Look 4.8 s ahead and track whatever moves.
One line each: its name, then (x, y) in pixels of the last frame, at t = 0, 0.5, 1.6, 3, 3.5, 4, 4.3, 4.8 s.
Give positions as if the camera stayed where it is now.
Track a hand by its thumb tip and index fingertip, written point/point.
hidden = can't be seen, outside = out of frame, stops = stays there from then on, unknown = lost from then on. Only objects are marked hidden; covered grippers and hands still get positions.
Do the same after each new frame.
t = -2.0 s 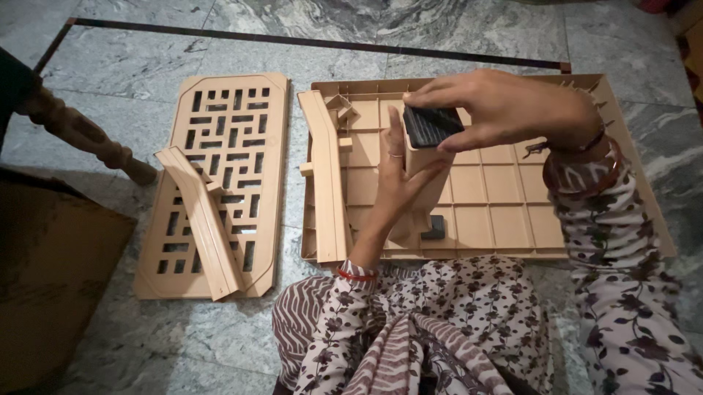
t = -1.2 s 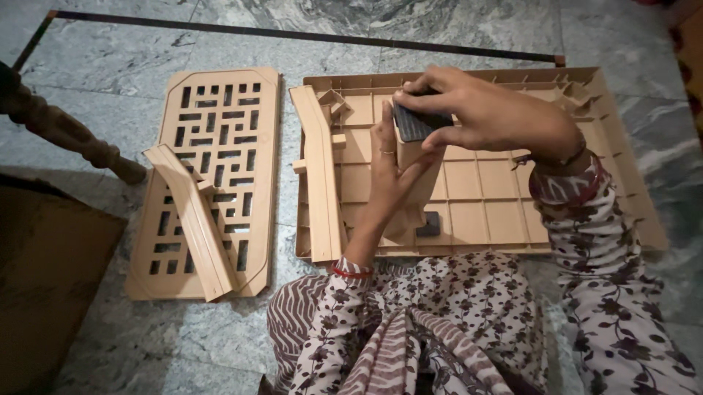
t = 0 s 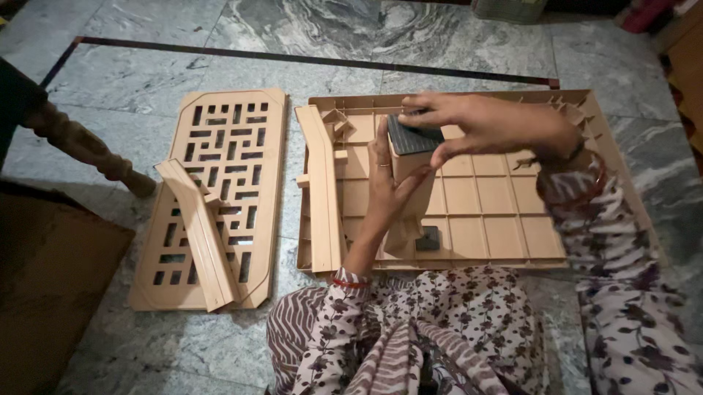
black square foot cap: (414, 135) (419, 138) (509, 79) (498, 135) (469, 110) (441, 131) (418, 137) (421, 138)
left hand: (428, 169)/(382, 120) (431, 178)/(385, 124) (430, 171)/(394, 126) (431, 173)/(396, 126) (429, 172)/(394, 126) (431, 174)/(382, 127) (429, 171)/(383, 126) (432, 175)/(388, 128)
right hand: (432, 169)/(394, 120) (423, 156)/(405, 112) (563, 42)/(484, 45) (566, 132)/(510, 110) (491, 111)/(497, 101) (420, 117)/(412, 121) (389, 142)/(384, 130) (429, 168)/(395, 106)

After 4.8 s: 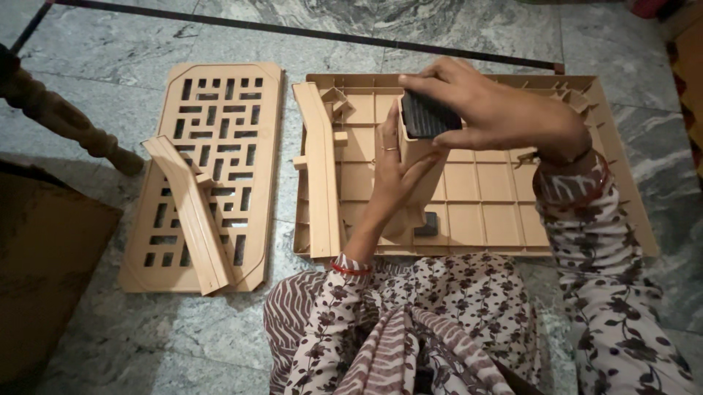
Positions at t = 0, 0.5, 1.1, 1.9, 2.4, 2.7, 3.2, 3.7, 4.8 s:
black square foot cap: (428, 115) (421, 117) (425, 115) (421, 107) (487, 53) (513, 65) (488, 80) (455, 94) (432, 113)
left hand: (435, 156)/(393, 105) (434, 154)/(390, 103) (433, 153)/(391, 102) (429, 142)/(386, 97) (434, 153)/(395, 103) (433, 154)/(390, 103) (435, 154)/(392, 101) (434, 155)/(394, 104) (438, 158)/(398, 104)
right hand: (435, 148)/(403, 80) (434, 153)/(399, 92) (435, 148)/(402, 98) (426, 142)/(400, 84) (503, 60)/(469, 20) (579, 38)/(497, 43) (542, 67)/(489, 68) (475, 80)/(477, 73) (436, 143)/(422, 98)

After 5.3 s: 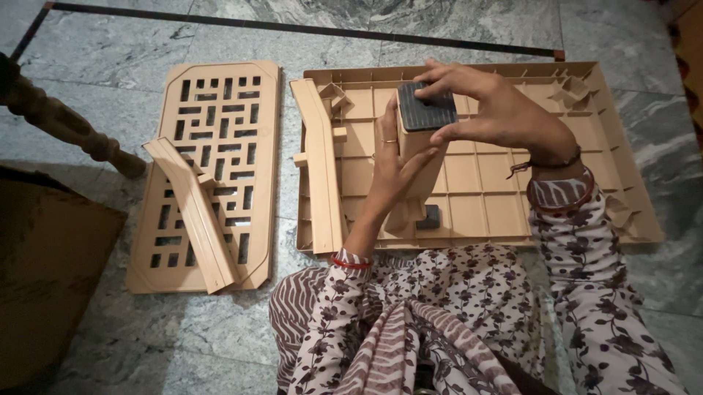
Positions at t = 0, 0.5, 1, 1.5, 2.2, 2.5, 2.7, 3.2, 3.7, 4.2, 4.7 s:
black square foot cap: (426, 105) (516, 40) (435, 96) (432, 100) (433, 103) (426, 101) (428, 104) (421, 98) (409, 93) (446, 92) (501, 64)
left hand: (436, 150)/(392, 96) (438, 149)/(395, 94) (438, 150)/(394, 96) (436, 151)/(391, 96) (435, 152)/(393, 96) (429, 148)/(387, 95) (431, 150)/(391, 96) (427, 145)/(384, 93) (424, 140)/(398, 101) (432, 145)/(395, 91) (433, 145)/(395, 92)
right hand: (434, 143)/(419, 98) (555, 40)/(510, 25) (416, 113)/(442, 75) (443, 127)/(434, 76) (438, 134)/(441, 88) (423, 133)/(433, 87) (427, 128)/(437, 86) (422, 123)/(431, 82) (429, 123)/(414, 88) (488, 104)/(469, 80) (532, 71)/(495, 56)

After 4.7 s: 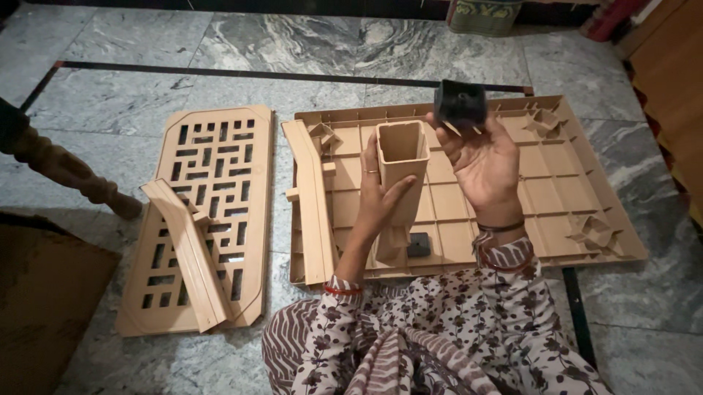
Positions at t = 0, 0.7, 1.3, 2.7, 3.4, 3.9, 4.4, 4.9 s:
black square foot cap: (460, 105) (422, 186) (414, 171) (464, 149) (409, 156) (397, 164) stops
beige bent plastic table leg: (400, 204) (397, 185) (390, 179) (393, 198) (391, 221) (390, 226) stops
left hand: (413, 176)/(375, 132) (403, 172)/(365, 132) (395, 172)/(358, 137) (400, 171)/(363, 128) (394, 177)/(370, 136) (395, 172)/(372, 137) (391, 174)/(371, 140) (388, 169)/(369, 139)
right hand: (490, 110)/(458, 98) (450, 162)/(439, 165) (396, 181)/(416, 167) (444, 133)/(443, 121) (379, 154)/(386, 138) (378, 157)/(386, 142) stops

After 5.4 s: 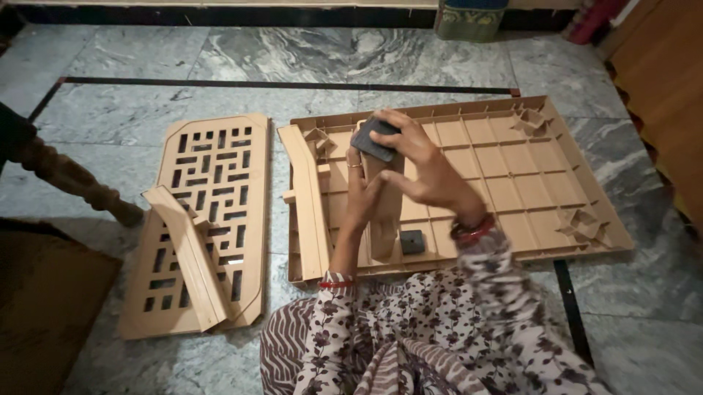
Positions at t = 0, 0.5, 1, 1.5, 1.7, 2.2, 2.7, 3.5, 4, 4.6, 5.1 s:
black square foot cap: (376, 138) (385, 137) (386, 132) (380, 134) (379, 135) (388, 136) (389, 131) (383, 124) (397, 136) (394, 135) (376, 130)
left hand: (385, 170)/(361, 139) (394, 170)/(361, 135) (395, 172)/(363, 132) (393, 172)/(363, 133) (397, 171)/(363, 131) (399, 172)/(363, 130) (397, 174)/(364, 134) (401, 174)/(381, 143) (404, 175)/(369, 132) (402, 176)/(368, 131) (394, 171)/(365, 133)
right hand: (386, 176)/(376, 139) (395, 161)/(370, 117) (380, 159)/(375, 113) (386, 161)/(372, 122) (389, 161)/(371, 127) (390, 159)/(372, 120) (388, 146)/(373, 119) (370, 155)/(383, 102) (400, 162)/(378, 121) (394, 166)/(375, 119) (384, 154)/(372, 121)

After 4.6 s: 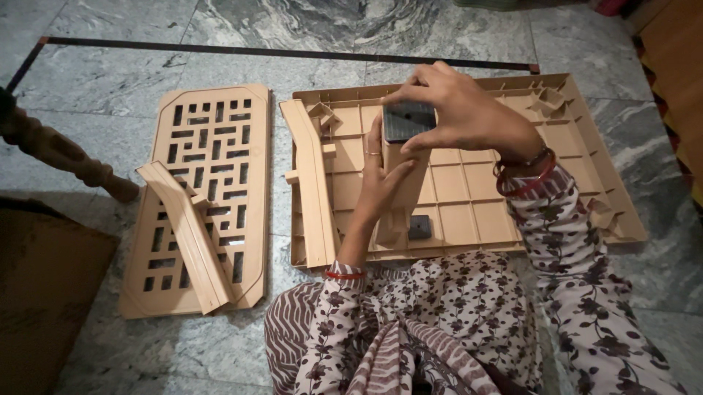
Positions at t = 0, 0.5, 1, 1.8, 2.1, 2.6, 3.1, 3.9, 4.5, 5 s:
black square foot cap: (409, 121) (390, 116) (398, 116) (392, 117) (353, 76) (284, 51) hidden hidden hidden hidden
beige bent plastic table leg: (402, 190) (398, 190) (399, 192) (393, 180) (377, 162) (336, 170) (307, 186) (305, 170) (310, 168) (364, 160)
beige bent plastic table leg: (313, 181) (313, 181) (313, 181) (313, 181) (313, 181) (313, 181) (300, 182) (284, 184) (288, 181) (299, 179)
left hand: (413, 163)/(379, 114) (405, 158)/(375, 116) (406, 160)/(375, 113) (400, 156)/(364, 114) (354, 127)/(347, 108) (309, 199)/(299, 180) (321, 208)/(299, 197) (309, 185)/(298, 179) (303, 183)/(308, 189) (322, 201)/(310, 186)
right hand: (407, 155)/(389, 102) (397, 142)/(386, 106) (404, 138)/(392, 112) (404, 227)/(412, 186) (388, 236)/(405, 195) (356, 238)/(385, 211) (322, 248)/(335, 204) (313, 222)/(325, 185) (315, 218)/(329, 183) (357, 206)/(374, 177)

